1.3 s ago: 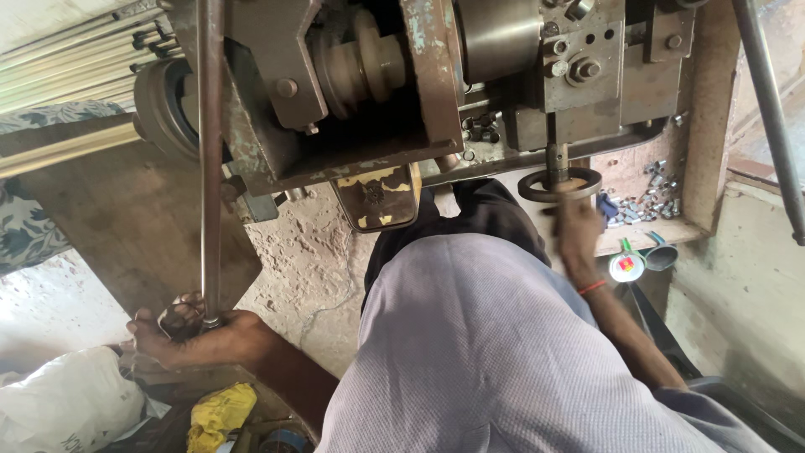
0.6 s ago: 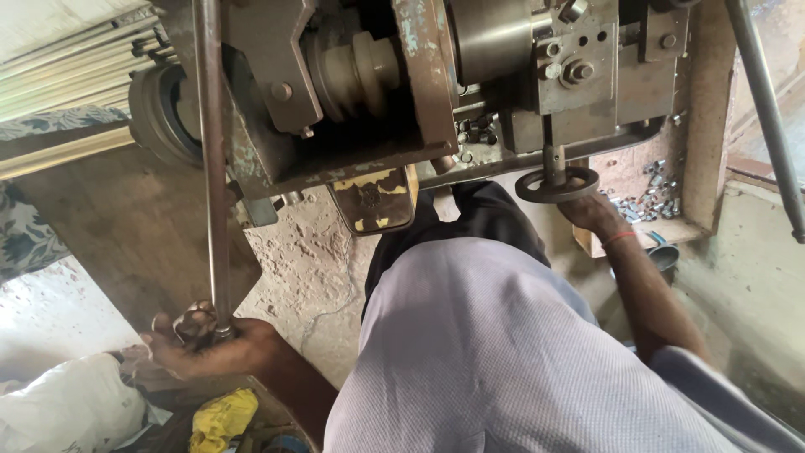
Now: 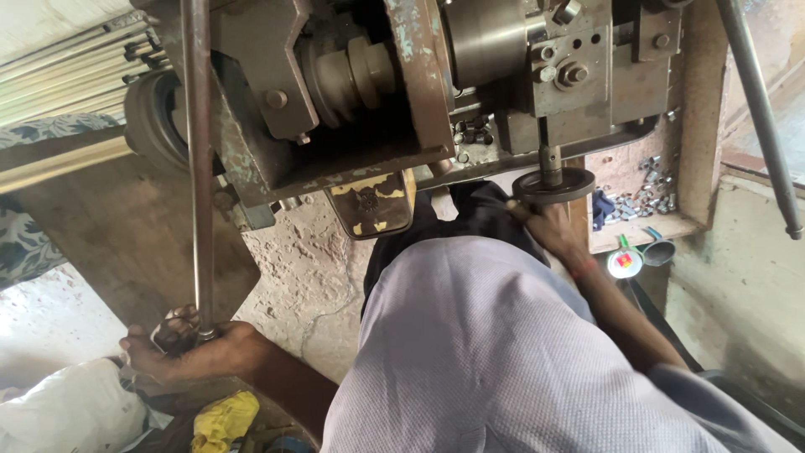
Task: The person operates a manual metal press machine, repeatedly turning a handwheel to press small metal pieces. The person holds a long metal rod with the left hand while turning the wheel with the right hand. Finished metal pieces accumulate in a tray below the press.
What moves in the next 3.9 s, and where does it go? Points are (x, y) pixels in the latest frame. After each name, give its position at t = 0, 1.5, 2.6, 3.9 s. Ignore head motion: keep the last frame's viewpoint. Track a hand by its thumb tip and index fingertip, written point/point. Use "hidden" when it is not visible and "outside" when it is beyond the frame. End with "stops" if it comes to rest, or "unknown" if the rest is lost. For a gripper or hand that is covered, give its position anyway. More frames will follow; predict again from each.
left hand: (160, 343)/(129, 338) (137, 355)/(127, 332) (133, 344)/(137, 326) (135, 345)/(142, 318)
right hand: (520, 207)/(524, 203) (576, 205)/(560, 221) (594, 180)/(563, 188) (534, 215)/(534, 222)

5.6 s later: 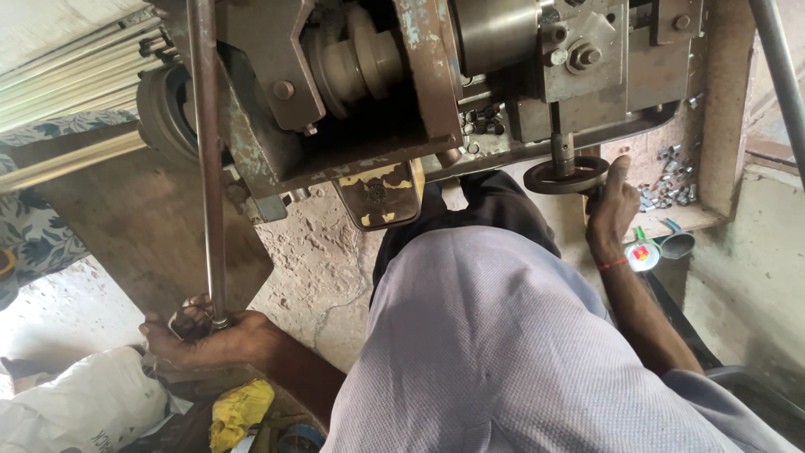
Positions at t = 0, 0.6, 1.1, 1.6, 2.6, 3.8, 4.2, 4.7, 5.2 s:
right hand: (624, 159)/(588, 198) (542, 208)/(540, 218) (531, 194)/(535, 190) (582, 176)/(561, 189) (540, 186)/(539, 189) (531, 196)/(533, 199) (637, 161)/(593, 187) (606, 168)/(580, 200) (578, 196)/(561, 212)

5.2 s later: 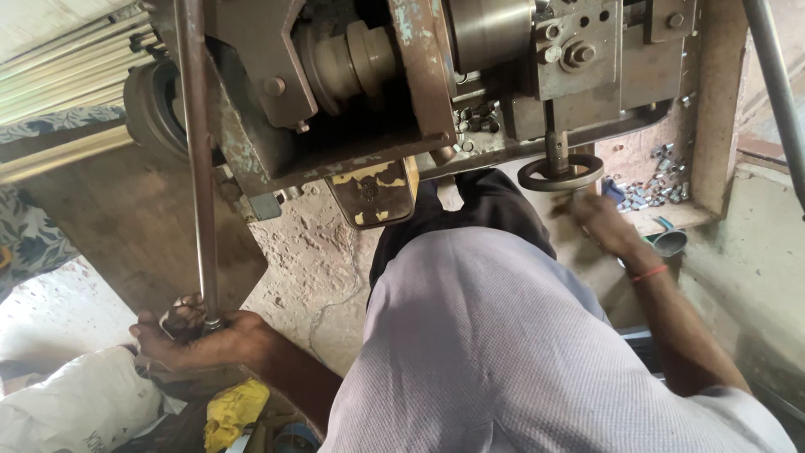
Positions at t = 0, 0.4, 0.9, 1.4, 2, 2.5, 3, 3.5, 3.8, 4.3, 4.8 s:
left hand: (138, 336)/(139, 316) (191, 304)/(140, 330) (132, 346)/(141, 325) (173, 335)/(127, 332) (143, 343)/(146, 318) (198, 301)/(137, 344) (157, 355)/(131, 331) (171, 335)/(136, 334) (140, 353)/(131, 325) (164, 351)/(133, 329) (200, 295)/(145, 336)
right hand: (571, 195)/(554, 211) (547, 181)/(537, 174) (529, 195)/(529, 191) (630, 156)/(581, 174) (515, 186)/(525, 190) (534, 195)/(522, 183) (524, 201)/(524, 205) (580, 200)/(570, 195) (526, 206)/(527, 216) (639, 162)/(603, 200) (631, 166)/(590, 199)

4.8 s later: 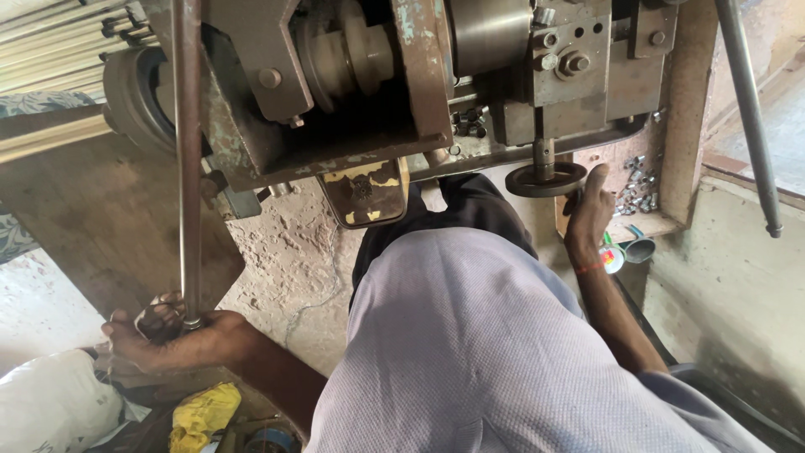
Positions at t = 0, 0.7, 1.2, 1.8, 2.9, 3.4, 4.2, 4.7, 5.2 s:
left hand: (174, 289)/(112, 330) (190, 302)/(136, 343) (174, 303)/(104, 335) (162, 300)/(112, 329) (178, 296)/(113, 330) (175, 288)/(107, 327) (110, 331)/(121, 313) (154, 331)/(111, 325) (160, 303)/(112, 326)
right hand: (606, 170)/(567, 201) (518, 195)/(517, 188) (553, 194)/(544, 186) (607, 164)/(565, 180) (518, 207)/(514, 217) (527, 205)/(527, 187) (611, 162)/(573, 197) (564, 179)/(548, 201) (525, 210)/(517, 216)

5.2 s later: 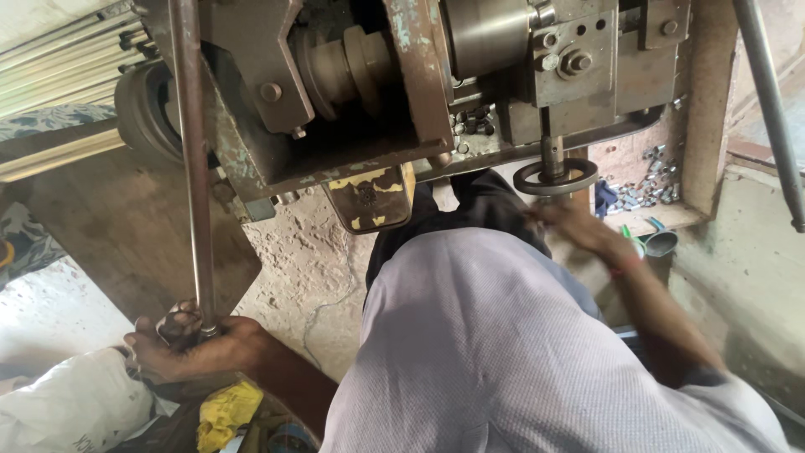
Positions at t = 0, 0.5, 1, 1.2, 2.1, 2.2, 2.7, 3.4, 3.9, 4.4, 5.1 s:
left hand: (179, 311)/(135, 334) (187, 300)/(128, 335) (203, 295)/(136, 343) (195, 306)/(135, 347) (158, 342)/(126, 335) (193, 308)/(148, 340) (176, 331)/(130, 342) (179, 310)/(129, 340) (199, 308)/(143, 348) (197, 304)/(138, 344) (204, 313)/(138, 342)
right hand: (540, 209)/(532, 215) (522, 204)/(533, 196) (579, 175)/(557, 200) (626, 163)/(577, 179) (568, 183)/(562, 184) (563, 198)/(553, 209) (516, 207)/(509, 196) (623, 167)/(575, 177) (622, 165)/(582, 201) (583, 195)/(568, 207) (565, 197)/(555, 190)

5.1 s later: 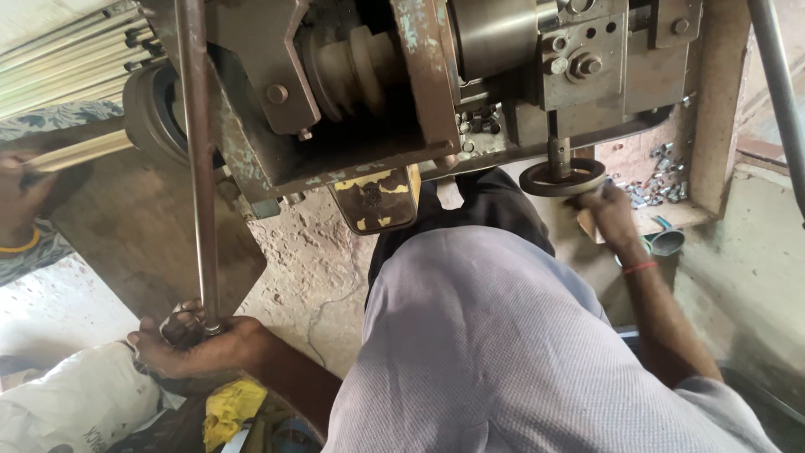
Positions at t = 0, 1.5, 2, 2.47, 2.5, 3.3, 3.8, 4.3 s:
left hand: (209, 309)/(143, 338) (166, 332)/(132, 331) (155, 340)/(129, 342) (151, 343)/(132, 325) (144, 347)/(132, 322) (154, 350)/(138, 326) (148, 349)/(145, 322) (139, 348)/(139, 320)
right hand: (571, 198)/(561, 190) (574, 183)/(564, 188) (547, 190)/(543, 179) (538, 199)/(539, 191) (532, 202)/(533, 197) (637, 160)/(595, 197) (584, 189)/(573, 192) (544, 189)/(549, 179)

